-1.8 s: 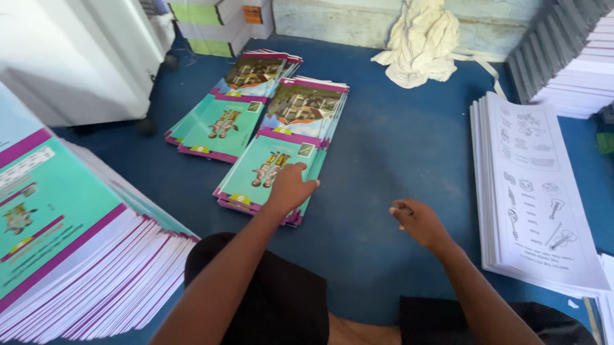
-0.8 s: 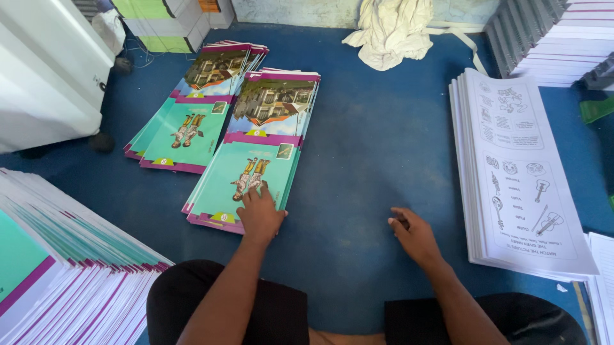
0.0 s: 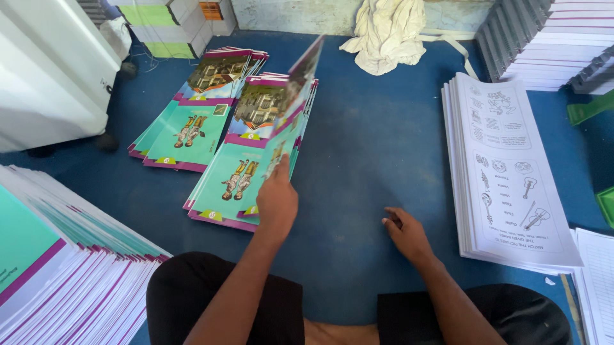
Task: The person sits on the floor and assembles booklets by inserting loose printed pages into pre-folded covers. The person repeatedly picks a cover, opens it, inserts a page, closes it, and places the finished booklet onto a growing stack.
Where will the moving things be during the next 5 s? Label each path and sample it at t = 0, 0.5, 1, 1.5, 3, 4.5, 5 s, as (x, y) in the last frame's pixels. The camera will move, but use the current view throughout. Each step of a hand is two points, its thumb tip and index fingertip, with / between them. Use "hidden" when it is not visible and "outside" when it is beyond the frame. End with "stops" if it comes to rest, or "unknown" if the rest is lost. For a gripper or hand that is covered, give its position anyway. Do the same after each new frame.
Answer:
teal and purple folded booklet cover: (286, 125) (359, 110) (365, 157) (365, 156) (370, 154) (357, 160) (347, 158)
left hand: (285, 181)/(283, 153) (319, 168)/(318, 140) (329, 199)/(325, 185) (333, 204)/(325, 190) (361, 213)/(360, 204) (306, 190)/(298, 169) (287, 196)/(282, 168)
right hand: (385, 221)/(386, 209) (386, 217)/(388, 210) (395, 208)/(392, 210) (396, 213)/(403, 202) (421, 201)/(409, 201) (403, 216)/(413, 199) (405, 219)/(416, 202)

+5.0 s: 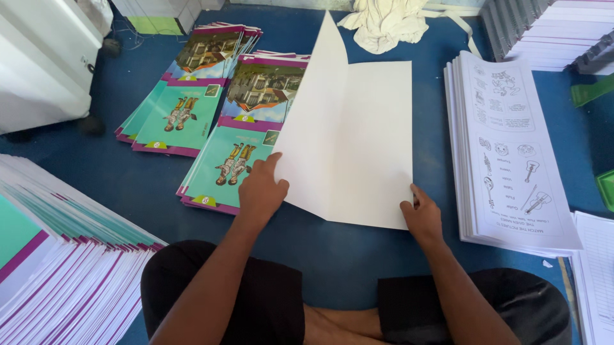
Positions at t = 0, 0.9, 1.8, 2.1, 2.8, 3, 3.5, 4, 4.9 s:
teal and purple folded booklet cover: (345, 142) (347, 143) (350, 141) (350, 141) (350, 139) (351, 139) (349, 140) (349, 141) (334, 137)
folded white printed pages: (509, 144) (509, 144) (509, 144) (508, 144) (504, 147) (489, 148) (472, 147) (461, 147) (400, 137)
left hand: (283, 182)/(278, 153) (283, 180)/(280, 155) (287, 178)/(283, 153) (289, 178)/(285, 154) (288, 178)/(285, 153) (288, 177)/(285, 153) (289, 178)/(287, 154) (290, 179)/(287, 152) (296, 176)/(293, 150)
right hand: (405, 204)/(415, 187) (413, 192)/(430, 177) (476, 191)/(489, 183) (475, 189)/(482, 189) (490, 196)/(543, 207) (480, 196)/(531, 209) (462, 196)/(524, 201) (479, 187)/(491, 194) (429, 169)/(430, 160)

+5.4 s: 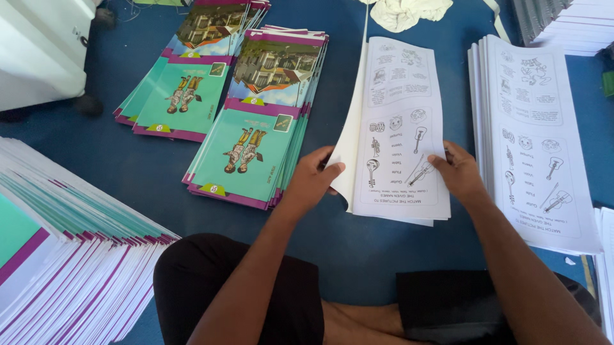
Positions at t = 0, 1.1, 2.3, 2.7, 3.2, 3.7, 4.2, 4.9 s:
teal and purple folded booklet cover: (353, 125) (397, 112) (386, 125) (391, 132) (390, 126) (390, 100) (410, 90) (432, 96)
folded white printed pages: (401, 123) (402, 220) (400, 227) hidden hidden hidden hidden hidden
left hand: (343, 164)/(344, 152) (348, 189)/(349, 174) (347, 183)/(349, 175) (356, 190)/(356, 182) (352, 193)/(350, 188) (344, 110)/(348, 108) (370, 72)/(370, 59) (386, 77)/(389, 59)
right hand: (430, 157)/(430, 147) (420, 172)/(419, 159) (417, 175)/(416, 168) (419, 169)/(406, 177) (413, 171)/(410, 166) (418, 163)/(412, 154) (428, 151)/(429, 135) (488, 67)/(486, 54)

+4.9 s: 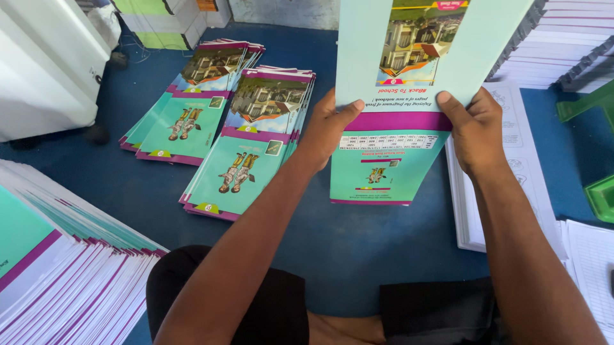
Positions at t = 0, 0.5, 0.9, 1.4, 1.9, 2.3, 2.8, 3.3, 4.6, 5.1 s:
teal and purple folded booklet cover: (401, 119) (394, 127) (395, 124) (390, 125) (372, 112) (312, 83) (159, 61) outside outside outside
left hand: (361, 103)/(364, 89) (367, 116)/(367, 103) (366, 121)/(366, 108) (353, 144)/(354, 137) (339, 139)/(342, 132) (273, 123)/(277, 111) (70, 125)/(79, 114) outside outside outside
right hand: (443, 94)/(441, 84) (422, 116)/(429, 89) (422, 114)/(430, 96) (418, 128)/(421, 107) (396, 180)/(393, 168) (358, 174)/(353, 152) (213, 169)/(204, 138) (27, 181)/(30, 158) outside outside

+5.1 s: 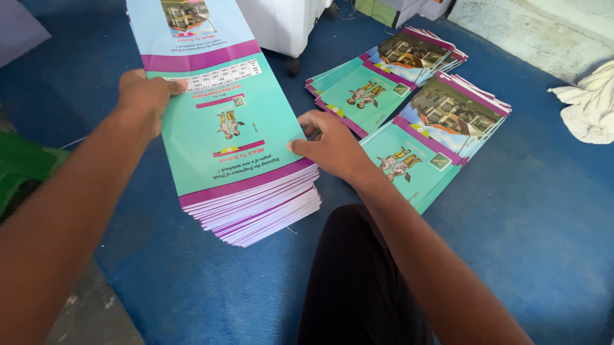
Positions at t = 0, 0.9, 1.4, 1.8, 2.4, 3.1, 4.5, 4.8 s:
teal and purple folded booklet cover: (203, 60) (214, 63) (342, 151) stops
teal and purple folded booklet cover: (429, 141) (429, 141) (429, 141) (429, 141) (429, 141) (429, 141) (477, 150) (525, 163)
left hand: (182, 82)/(172, 79) (191, 92)/(178, 64) (295, 71)/(303, 50) (428, 100)/(432, 81) (493, 188)/(487, 174) (442, 214)/(433, 183) (487, 201)/(485, 181) (543, 199)/(533, 186)
right hand: (290, 146)/(293, 130) (296, 145)/(307, 122) (401, 135)/(399, 127) (478, 174)/(472, 170) (548, 255)/(544, 251) (573, 304)/(571, 298) (565, 303)/(571, 295) (567, 304)/(572, 297)

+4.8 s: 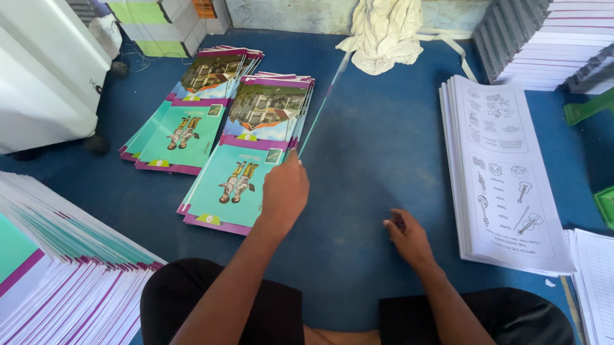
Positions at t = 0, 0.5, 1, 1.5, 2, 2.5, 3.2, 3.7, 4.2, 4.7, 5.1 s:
teal and purple folded booklet cover: (315, 123) (368, 149) (362, 162) (363, 159) (362, 155) (363, 155) (353, 161) (334, 161) stops
left hand: (300, 163)/(295, 154) (331, 186)/(343, 187) (324, 208)/(322, 195) (348, 225)/(329, 203) (374, 251)/(355, 211) (351, 208)/(352, 206) (310, 194)/(311, 166) (269, 201)/(268, 167) (265, 199)/(259, 175) (272, 189)/(265, 168) (272, 188)/(265, 168)
right hand: (387, 223)/(392, 212) (398, 210)/(387, 217) (395, 215)/(398, 209) (393, 210)/(397, 197) (395, 208)/(392, 196) (365, 234)/(376, 208) (364, 234)/(374, 209) (365, 233)/(373, 208) (366, 234)/(376, 210) (422, 202)/(433, 185) (467, 211)/(478, 200)

